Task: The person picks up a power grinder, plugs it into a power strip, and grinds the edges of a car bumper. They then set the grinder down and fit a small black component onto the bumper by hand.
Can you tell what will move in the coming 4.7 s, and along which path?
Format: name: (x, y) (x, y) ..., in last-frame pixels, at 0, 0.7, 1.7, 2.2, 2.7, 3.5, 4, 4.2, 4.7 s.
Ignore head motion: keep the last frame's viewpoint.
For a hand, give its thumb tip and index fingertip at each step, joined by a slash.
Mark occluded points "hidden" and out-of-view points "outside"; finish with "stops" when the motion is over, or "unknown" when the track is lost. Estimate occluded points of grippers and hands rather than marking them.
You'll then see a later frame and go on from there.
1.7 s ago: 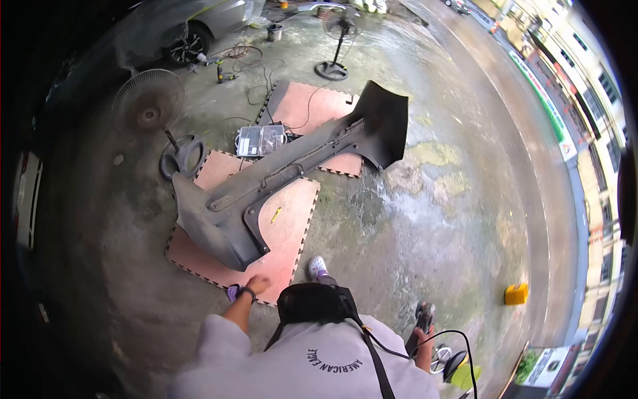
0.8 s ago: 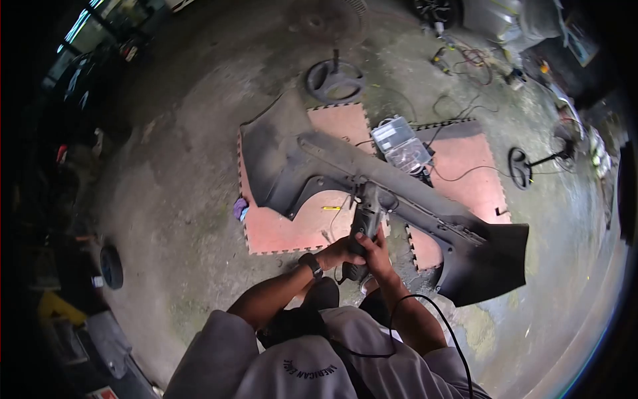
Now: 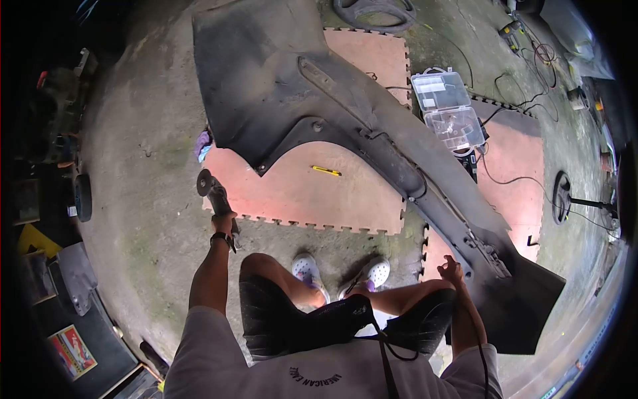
grey angle grinder: (216, 198) (225, 190) (231, 194) stops
black car bumper: (399, 155) (399, 155) (391, 147) (380, 136) (364, 125) (284, 102) (284, 86) (284, 62) (266, 97)
left hand: (236, 211)/(227, 212) (247, 193)/(230, 201) (267, 163)/(267, 152) (269, 157)/(269, 148) (271, 164)/(269, 151) (273, 199)/(258, 189) (274, 196)/(262, 188) stops
right hand: (440, 264)/(446, 253) (435, 250)/(447, 238) (437, 234)/(439, 226) (430, 241)/(438, 231) (434, 237)/(439, 227) (285, 142)/(288, 152) (292, 130)/(291, 134) (301, 104)/(295, 108) (281, 121)/(280, 126)

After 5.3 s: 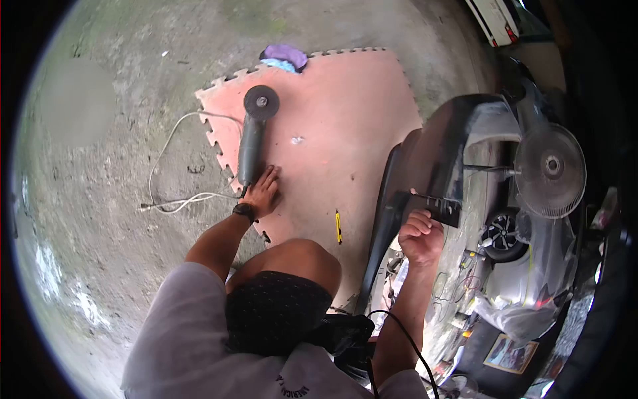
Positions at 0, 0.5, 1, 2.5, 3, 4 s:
black car bumper: (424, 185) (456, 161) (447, 298) (378, 299) (318, 218) (318, 218)
left hand: (279, 194)/(277, 177) (435, 156)/(478, 136) (457, 177)/(480, 170) (500, 153)/(541, 157) (224, 146)/(218, 126) (259, 137)/(251, 142)
right hand: (427, 215)/(432, 213) (426, 205)/(424, 215) (395, 329)/(402, 327) (383, 361)/(387, 358) (397, 340)/(411, 330) (435, 283)/(435, 280)

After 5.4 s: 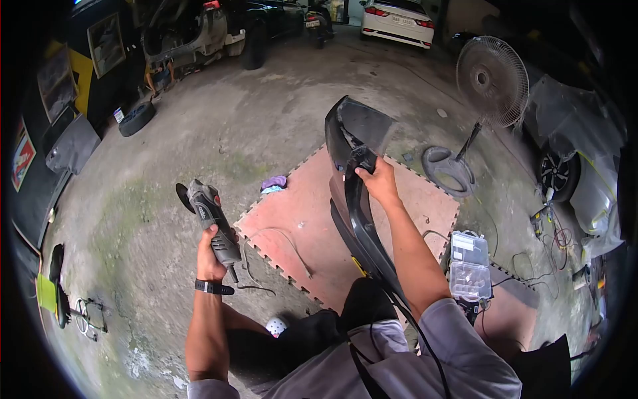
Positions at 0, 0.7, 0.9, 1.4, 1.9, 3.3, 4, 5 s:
grey angle grinder: (212, 219) (224, 215) (226, 213) (246, 222) (151, 238) (150, 239) (179, 223) (205, 211)
black car bumper: (371, 249) (370, 246) (396, 313) stops
left hand: (214, 224)/(224, 222) (230, 225)/(238, 224) (232, 226)/(243, 223) (261, 244)/(270, 219) (169, 263)/(169, 232) (164, 246)/(166, 238) (185, 229)/(190, 222) (213, 237)/(211, 217)
right hand: (359, 166)/(365, 155) (356, 168)/(363, 154) (394, 190)/(392, 188) (314, 245)/(295, 255) (407, 246)/(401, 247) (477, 234)/(473, 233) (524, 305)/(523, 305) (481, 307)/(481, 311)

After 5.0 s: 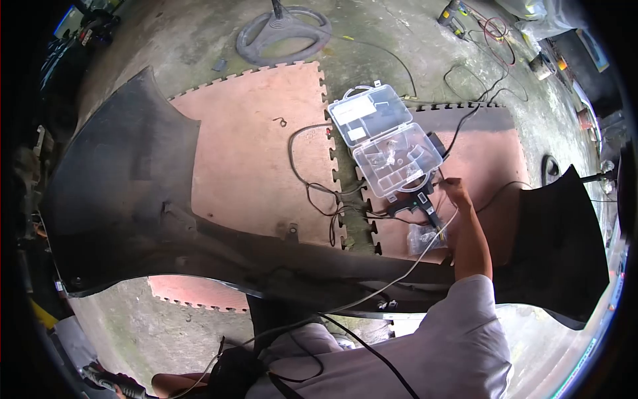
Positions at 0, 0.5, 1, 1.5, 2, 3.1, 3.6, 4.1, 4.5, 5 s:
black plug with cord: (442, 181) (438, 183) (453, 191) (481, 200) (487, 201) stops
left hand: (130, 392)/(117, 380) (118, 387)/(104, 376) (118, 383)/(112, 369) (115, 382)/(111, 368) (114, 382)/(109, 369) (113, 377)/(109, 363) (116, 380)/(112, 367) (118, 384)/(115, 371) (119, 386)/(115, 373) (120, 387)/(117, 376)
right hand: (439, 183)/(441, 185) (434, 186)/(435, 182) (442, 202)/(446, 199) (465, 197)/(465, 188) (448, 203)/(448, 200) (437, 211)/(441, 200) (436, 209)/(440, 197) (440, 214)/(441, 200) (435, 212)/(435, 200) (435, 204)/(438, 190)

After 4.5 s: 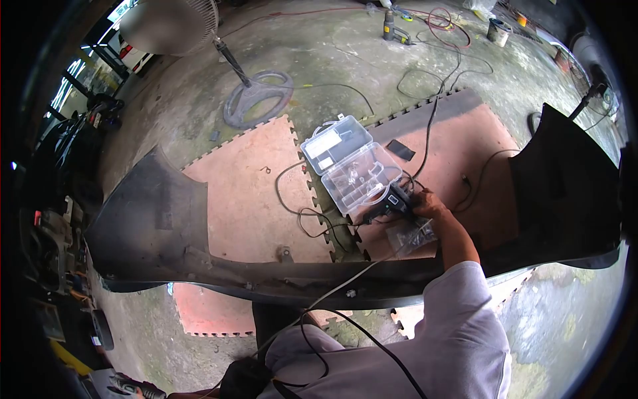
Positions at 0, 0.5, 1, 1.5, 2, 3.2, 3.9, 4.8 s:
grey angle grinder: (135, 387) (136, 388) (138, 388) (138, 388) (138, 389) (125, 345) (134, 347) (140, 334)
left hand: (135, 384)/(135, 376) (136, 387)/(137, 380) (135, 389)/(138, 381) (135, 385)/(139, 379) (136, 386)/(140, 380) (146, 379)/(143, 345) (159, 366)/(150, 345) (161, 355)/(156, 333)
right hand: (414, 209)/(412, 199) (410, 201)/(410, 189) (410, 204)/(413, 191) (417, 198)/(416, 184) (410, 209)/(414, 197) (122, 344)/(114, 320) (143, 360)/(134, 342) (141, 346)/(144, 332)

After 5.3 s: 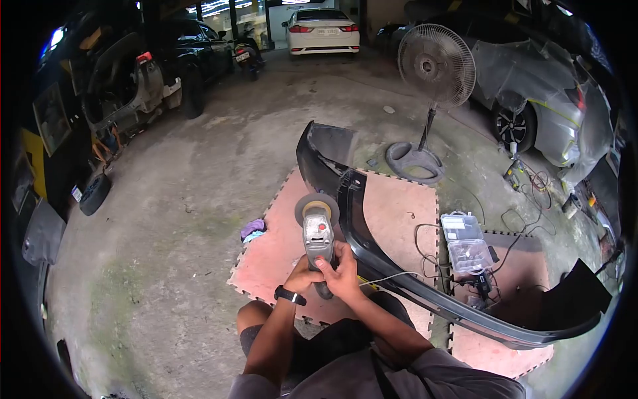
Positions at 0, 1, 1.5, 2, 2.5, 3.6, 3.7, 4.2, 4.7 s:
grey angle grinder: (319, 241) (323, 232) (324, 233) (323, 234) (324, 230) (334, 231) (335, 230) (338, 227) (336, 232)
left hand: (324, 275)/(331, 254) (321, 266)/(335, 240) (322, 267)/(334, 245) (320, 268)/(333, 247) (325, 264)/(335, 243) (343, 261)/(332, 241) (345, 261)/(332, 242) stops
right hand: (317, 257)/(331, 244) (319, 246)/(333, 237) (320, 250)/(334, 239) (318, 251)/(331, 238) (321, 248)/(333, 234) (345, 246)/(339, 230) (347, 246)/(339, 230) stops

